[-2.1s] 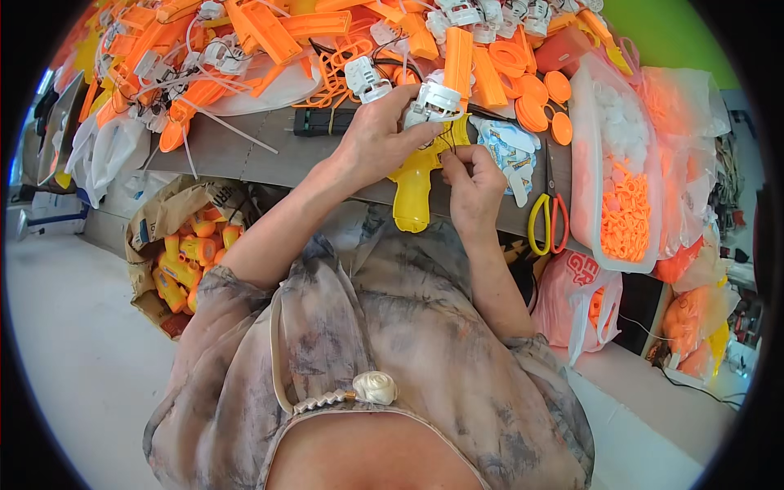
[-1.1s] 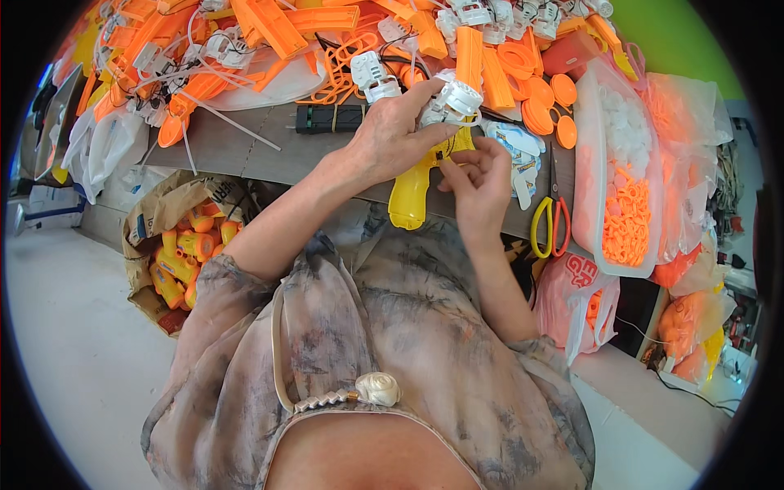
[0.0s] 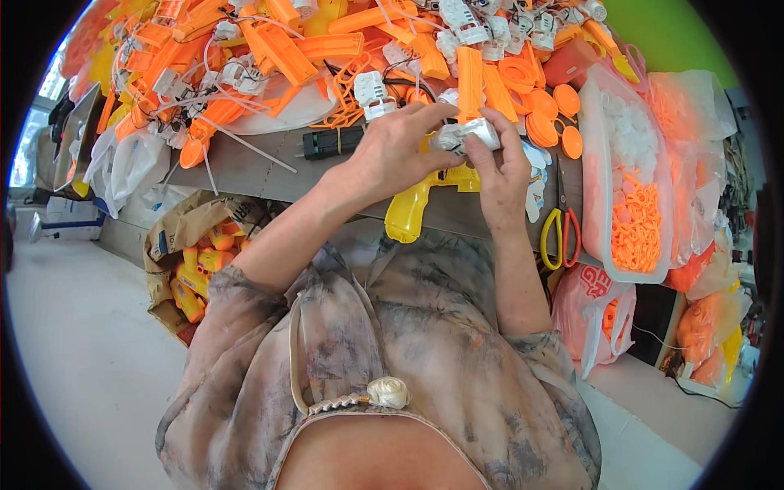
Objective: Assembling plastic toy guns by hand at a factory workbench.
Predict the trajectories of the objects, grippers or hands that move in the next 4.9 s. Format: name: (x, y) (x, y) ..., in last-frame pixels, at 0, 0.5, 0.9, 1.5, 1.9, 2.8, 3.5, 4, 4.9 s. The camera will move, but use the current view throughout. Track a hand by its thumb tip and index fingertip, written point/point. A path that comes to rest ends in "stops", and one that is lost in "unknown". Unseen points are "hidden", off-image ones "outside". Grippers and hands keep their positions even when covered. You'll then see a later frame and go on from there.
yellow toy gun shell half: (423, 181) (423, 181) (423, 181) (423, 181) (423, 181) (423, 181) (405, 178) (418, 180) (428, 171)
white motor mechanism with clear tube: (468, 136) (473, 146) (478, 151) (482, 159) (483, 157) (450, 151) (446, 154) (448, 153) (460, 142)
orange rectangular battery holder: (470, 83) (472, 88) (471, 120) (472, 121) (424, 118) (391, 170) (393, 164) (384, 213) (409, 193)
left hand: (452, 157)/(451, 112) (457, 263)/(467, 245) (452, 107)/(479, 108) (469, 107)/(481, 109) (406, 117)/(432, 104) (394, 184)/(406, 156) (396, 171)/(386, 155) (414, 167)/(397, 152) (417, 157)/(421, 144)
right hand: (471, 137)/(481, 112) (495, 144)/(495, 119) (503, 150)/(499, 122) (513, 158)/(501, 131) (515, 156)/(502, 131) (465, 156)/(476, 145) (460, 159)/(473, 146) (467, 159)/(475, 146) (479, 145)/(486, 140)

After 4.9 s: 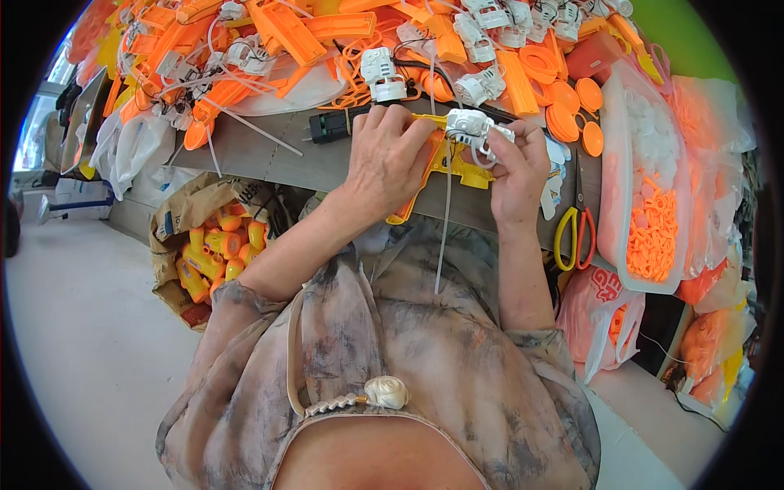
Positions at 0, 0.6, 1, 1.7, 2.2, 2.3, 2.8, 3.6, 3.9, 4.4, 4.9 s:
yellow toy gun shell half: (439, 159) (453, 165) (452, 169) (443, 170) (444, 179) (445, 178) (437, 182) (444, 142) (438, 139) (432, 140) (434, 148)
white motor mechanism with clear tube: (475, 130) (482, 133) (475, 131) (468, 130) (476, 144) (476, 145) (459, 152) (430, 109) (431, 101) (433, 104) (439, 114)
orange rectangular battery holder: (419, 181) (401, 204) (387, 211) (385, 203) (377, 215) (377, 214) (379, 213) (391, 183) (391, 181) (390, 182) (386, 187)
left hand: (429, 144)/(433, 130) (459, 146)/(456, 137) (443, 154)/(447, 149) (439, 152)/(444, 138) (437, 154)/(472, 129) (434, 152)/(471, 126) (423, 161)/(452, 119) (419, 138)/(428, 94) (414, 132)/(422, 93) (412, 134)/(428, 87) (413, 140)/(430, 94)
right hand: (495, 134)/(503, 130) (479, 151)/(486, 140) (473, 139)/(484, 120) (465, 138)/(476, 115) (459, 145)/(468, 114) (456, 142)/(465, 115) (458, 210)/(465, 139) (446, 163)/(474, 81) (442, 159)/(472, 74) (436, 158)/(470, 67) (422, 169)/(474, 80)

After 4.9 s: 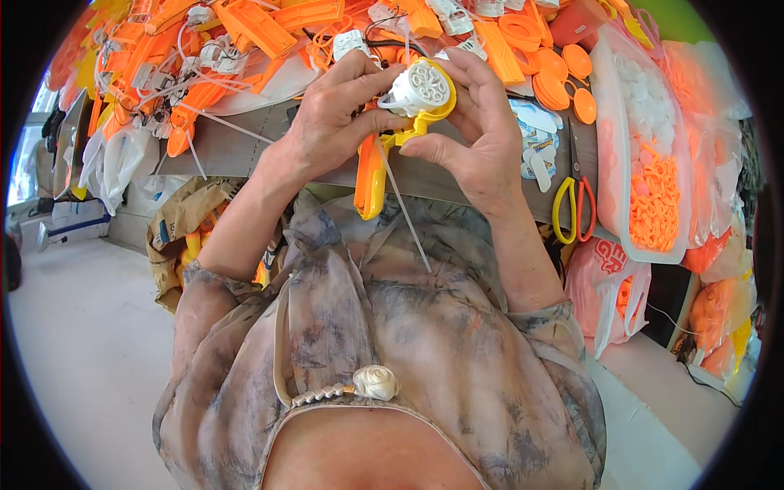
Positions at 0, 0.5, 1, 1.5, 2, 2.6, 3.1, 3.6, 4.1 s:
yellow toy gun shell half: (414, 126) (450, 138) (432, 128) (447, 116) (410, 115) stops
white motor mechanism with clear tube: (418, 91) (463, 112) (476, 104) stops
orange rectangular battery holder: (369, 171) (393, 174) (411, 158) (421, 143) (418, 137) stops
scissors with yellow and red handles: (576, 183) (576, 183) (576, 183) (576, 183) (575, 179) (513, 288) (480, 277) (577, 231) (579, 172)
left hand: (393, 121)/(406, 71) (441, 125)/(455, 97) (412, 151)/(420, 113) (426, 127)/(439, 94) (432, 243)/(438, 229) (448, 237)/(462, 224) (451, 240)/(466, 227) (418, 243)/(426, 223) (123, 151)/(118, 148)
right hand: (403, 149)/(450, 51) (467, 158)/(478, 91) (415, 254)/(422, 245) (450, 259)/(457, 248) (577, 208)/(587, 183) (491, 308)/(513, 250) (463, 296)/(471, 260) (566, 226)/(585, 204) (578, 186)/(590, 168)

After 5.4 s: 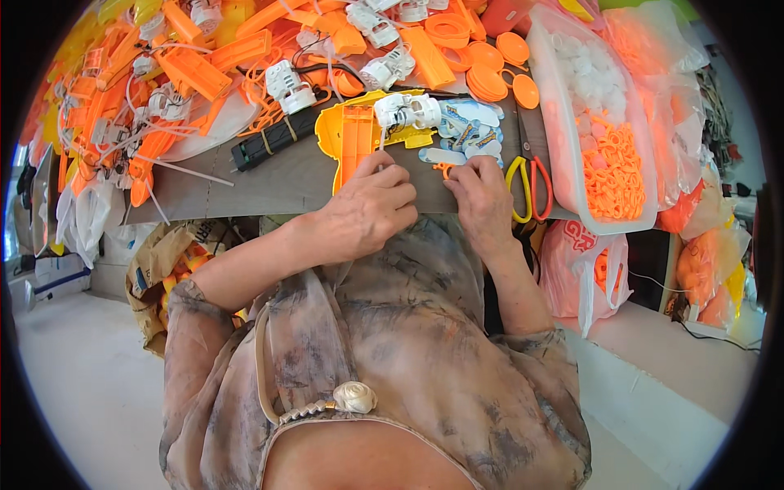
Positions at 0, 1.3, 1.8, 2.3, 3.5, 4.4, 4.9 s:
small orange ring trigger: (446, 171) (384, 150) (388, 162) hidden (386, 156) stops
left hand: (392, 222)/(397, 218) (314, 89)/(320, 91) (381, 139)/(371, 130) (385, 175)/(389, 160) (370, 144)/(366, 135) (404, 163)/(403, 154) (401, 159)/(403, 152)
right hand: (453, 183)/(457, 175) (397, 149)/(395, 139) (402, 148)/(407, 143) (400, 175)/(398, 163) (555, 100)/(549, 88) (587, 98)/(589, 97) (582, 89)/(590, 91)

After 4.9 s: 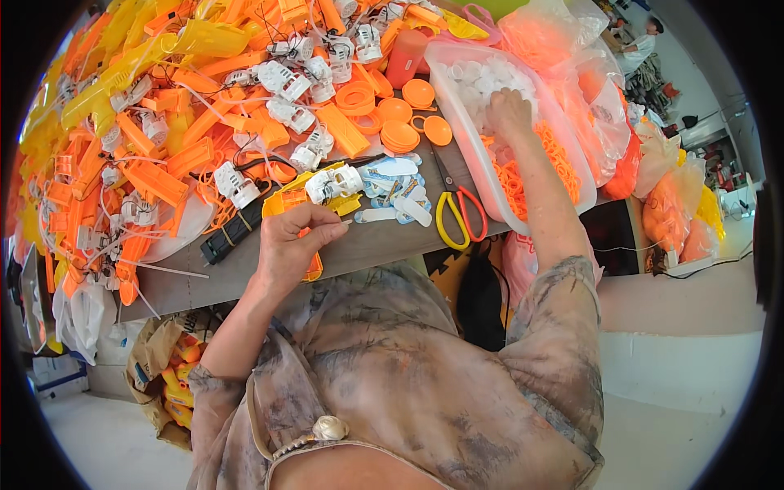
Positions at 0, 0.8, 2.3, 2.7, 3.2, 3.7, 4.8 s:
translucent round plastic cap: hidden (359, 190) (351, 214) (356, 222) (360, 244) (350, 203) (344, 206)
left hand: (337, 227)/(337, 220) (340, 195)/(338, 195) (335, 218)/(340, 216) (355, 244)/(350, 204) (355, 249)/(361, 227) (343, 220)/(353, 190) (340, 211)/(349, 198)
right hand: (490, 105)/(498, 103) (379, 187)/(354, 167) (349, 235)/(353, 197) (358, 243)/(361, 210) (373, 242)/(371, 238) (420, 185)/(402, 187) (365, 211)/(365, 193)

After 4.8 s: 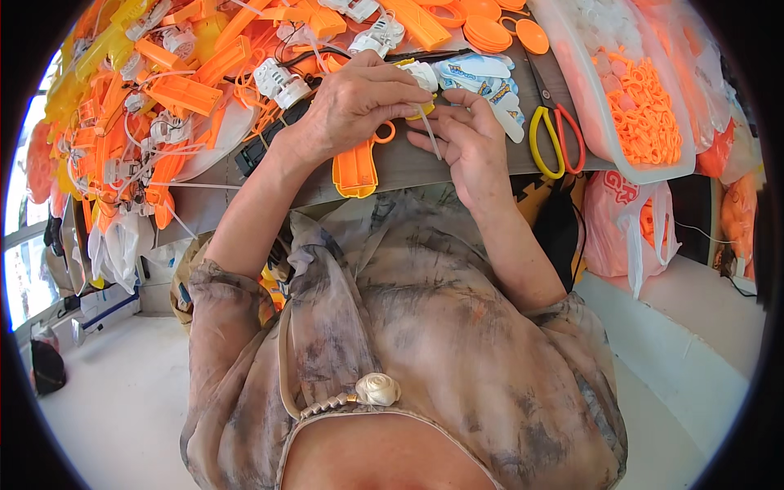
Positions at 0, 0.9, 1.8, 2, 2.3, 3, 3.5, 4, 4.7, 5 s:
yellow toy gun shell half: (368, 137) (368, 137) (369, 120) (363, 118) (355, 116) stops
white motor mechanism with clear tube: (419, 76) (419, 76) (419, 76) (419, 76) (391, 89) stops
orange rectangular battery holder: (355, 164) (355, 164) (356, 152) (359, 150) stops
left hand: (411, 111)/(424, 96) (409, 110)/(424, 96) (371, 146)/(361, 100) (378, 148)/(366, 98) (388, 148)/(376, 97) (391, 148)/(385, 100) (391, 147)/(397, 110) (389, 148)/(395, 113) (389, 148)/(394, 116) (390, 147)/(391, 104)
right hand: (443, 114)/(444, 94) (444, 122)/(441, 99) (418, 121)/(440, 97) (431, 111)/(447, 93) (398, 77)/(412, 69) (401, 94)/(404, 86) (403, 91)/(410, 81) (402, 86)/(404, 78) stops

